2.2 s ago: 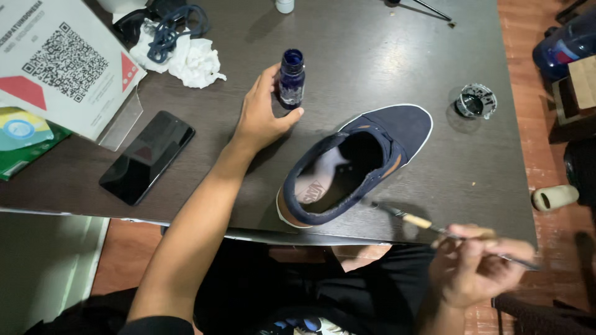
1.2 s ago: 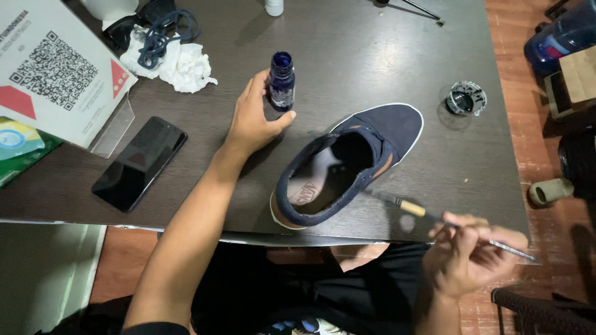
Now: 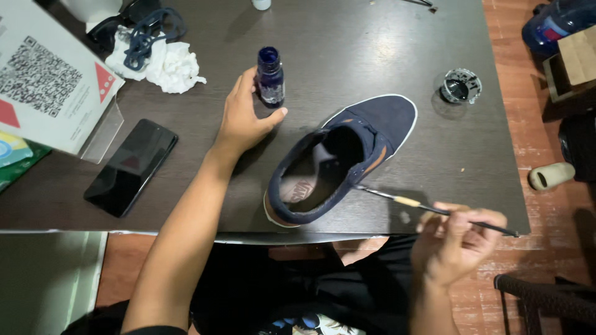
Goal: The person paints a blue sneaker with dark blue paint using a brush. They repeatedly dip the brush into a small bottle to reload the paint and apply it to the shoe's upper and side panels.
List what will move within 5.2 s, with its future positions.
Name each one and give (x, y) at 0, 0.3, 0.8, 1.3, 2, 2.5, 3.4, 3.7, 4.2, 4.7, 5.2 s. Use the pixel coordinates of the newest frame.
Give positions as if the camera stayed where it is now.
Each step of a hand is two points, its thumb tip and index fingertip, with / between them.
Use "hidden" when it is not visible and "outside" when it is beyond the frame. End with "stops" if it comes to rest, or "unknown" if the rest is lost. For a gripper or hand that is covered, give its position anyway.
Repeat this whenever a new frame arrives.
long black paintbrush with tan band: (435, 210) (430, 213) (434, 201) (439, 201) (433, 224) (431, 253) (443, 228) (433, 221) (443, 209) (440, 197) (441, 205)
right hand: (459, 215)/(468, 220) (451, 219)/(464, 221) (462, 203)/(470, 211) (459, 204)/(469, 213) (462, 220)/(471, 230) (439, 264)/(467, 264) (464, 237)/(484, 249) (452, 224)/(472, 231) (467, 210)/(477, 217) (467, 197)/(476, 208) (459, 215)/(477, 215)

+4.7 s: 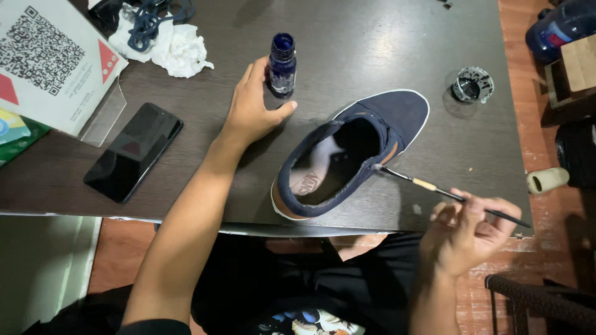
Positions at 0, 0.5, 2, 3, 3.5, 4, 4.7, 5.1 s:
small dark blue paint bottle: (282, 67) (281, 68) (283, 71) (306, 43) (314, 49) (319, 47) (315, 45) (305, 45)
long black paintbrush with tan band: (450, 195) (451, 203) (480, 207) (443, 86) (372, 95) (369, 98) (378, 94) (405, 75)
left hand: (292, 104)/(277, 63) (291, 104)/(276, 66) (288, 100)/(276, 72) (296, 44)/(295, 18) (300, 44)/(302, 23) (299, 42)/(303, 21) (297, 39)/(302, 22) (302, 45)/(301, 19)
right hand: (478, 196)/(486, 208) (470, 214)/(487, 215) (505, 219)/(525, 217) (479, 92)/(485, 89) (382, 130)/(381, 116) (371, 131)/(375, 123) (388, 121)/(392, 112) (443, 56)/(443, 62)

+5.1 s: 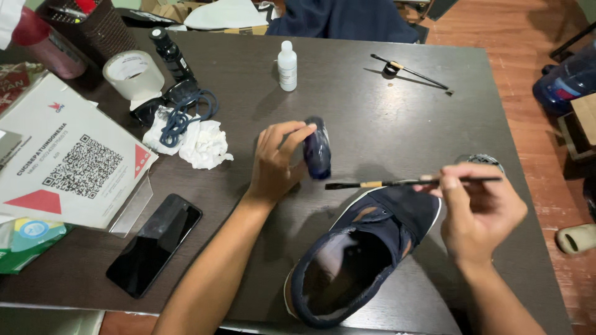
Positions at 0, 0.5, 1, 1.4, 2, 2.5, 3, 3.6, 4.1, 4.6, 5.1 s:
long black paintbrush with tan band: (413, 182) (439, 157) (507, 262) (473, 287) (469, 287) (465, 285) (471, 284) (466, 279) (478, 285) (467, 284) (484, 290)
left hand: (313, 147)/(312, 129) (322, 166)/(319, 141) (322, 182)/(320, 159) (327, 187)/(320, 152) (325, 184)/(315, 162) stops
right hand: (449, 171)/(448, 174) (487, 152)/(484, 148) (561, 273)/(558, 262) (519, 297)/(522, 305) (520, 301)/(521, 302) (510, 296)/(514, 300) (516, 293)/(522, 298) (511, 289)/(514, 293) (526, 299)/(530, 304) (513, 296)/(519, 301) (528, 301)/(534, 310)

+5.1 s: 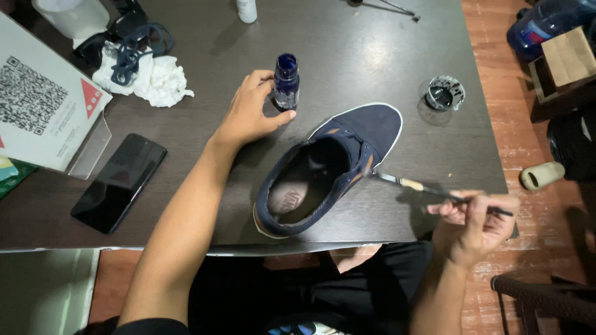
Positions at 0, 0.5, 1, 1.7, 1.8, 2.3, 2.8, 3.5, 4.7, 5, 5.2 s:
long black paintbrush with tan band: (441, 194) (437, 196) (436, 199) (431, 200) (441, 201) (434, 198) (428, 200) (432, 204) (422, 210) (422, 210) (431, 200)
left hand: (292, 114)/(282, 90) (292, 116)/(280, 94) (292, 116)/(281, 94) (292, 115)/(280, 94) (292, 115)/(281, 93) (292, 115)/(280, 92) (291, 114)/(281, 91) (291, 117)/(281, 77) (292, 117)/(280, 86) stops
right hand: (477, 196)/(483, 204) (476, 213)/(483, 211) (475, 216)/(485, 214) (464, 218)/(478, 218) (471, 218)/(487, 221) (465, 214)/(479, 215) (458, 215)/(471, 215) (472, 222)/(480, 223) (461, 227)/(471, 232) (458, 227)/(473, 230) (465, 215)/(478, 221)

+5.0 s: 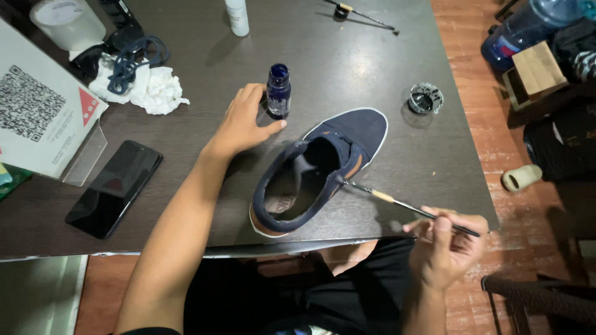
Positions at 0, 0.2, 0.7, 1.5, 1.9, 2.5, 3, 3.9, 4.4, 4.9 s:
small dark blue paint bottle: (277, 92) (278, 91) (278, 92) (278, 92) (278, 91) (278, 91) (278, 91) (277, 88) (258, 83) (262, 84)
long black paintbrush with tan band: (408, 207) (416, 197) (414, 198) (406, 217) (402, 211) (406, 208) (404, 210) (415, 53) (376, 49) (364, 100)
left hand: (283, 124)/(270, 95) (282, 123)/(270, 97) (283, 123)/(270, 97) (282, 123)/(270, 96) (283, 123)/(270, 97) (283, 123)/(270, 98) (282, 123)/(270, 97) (282, 107)/(270, 83) (270, 91)/(265, 70) (255, 97)/(264, 76)
right hand: (441, 220)/(455, 223) (448, 209)/(460, 214) (444, 209)/(454, 212) (439, 227)/(449, 227) (434, 222)/(445, 223) (433, 218)/(446, 219) (434, 222)/(444, 224) (466, 49)/(471, 57) (402, 53)/(418, 55) (391, 109)/(402, 114)

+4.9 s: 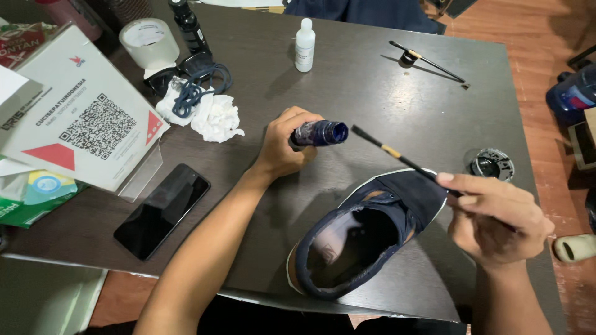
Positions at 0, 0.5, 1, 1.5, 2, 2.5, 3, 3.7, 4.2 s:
long black paintbrush with tan band: (430, 177) (404, 190) (416, 189) (430, 158) (433, 143) (560, 212) (500, 236) (481, 233) (485, 232)
left hand: (309, 146)/(322, 127) (315, 150)/(327, 134) (316, 151)/(329, 135) (314, 153)/(330, 135) (318, 154)/(331, 136) (312, 155)/(324, 134) (313, 152)/(321, 136) stops
right hand: (461, 192)/(475, 205) (424, 209)/(411, 210) (434, 199)/(430, 206) (453, 159)/(469, 162) (466, 137)/(478, 142) outside (545, 234)/(553, 240) (523, 232)/(532, 234) (533, 234)/(539, 237)

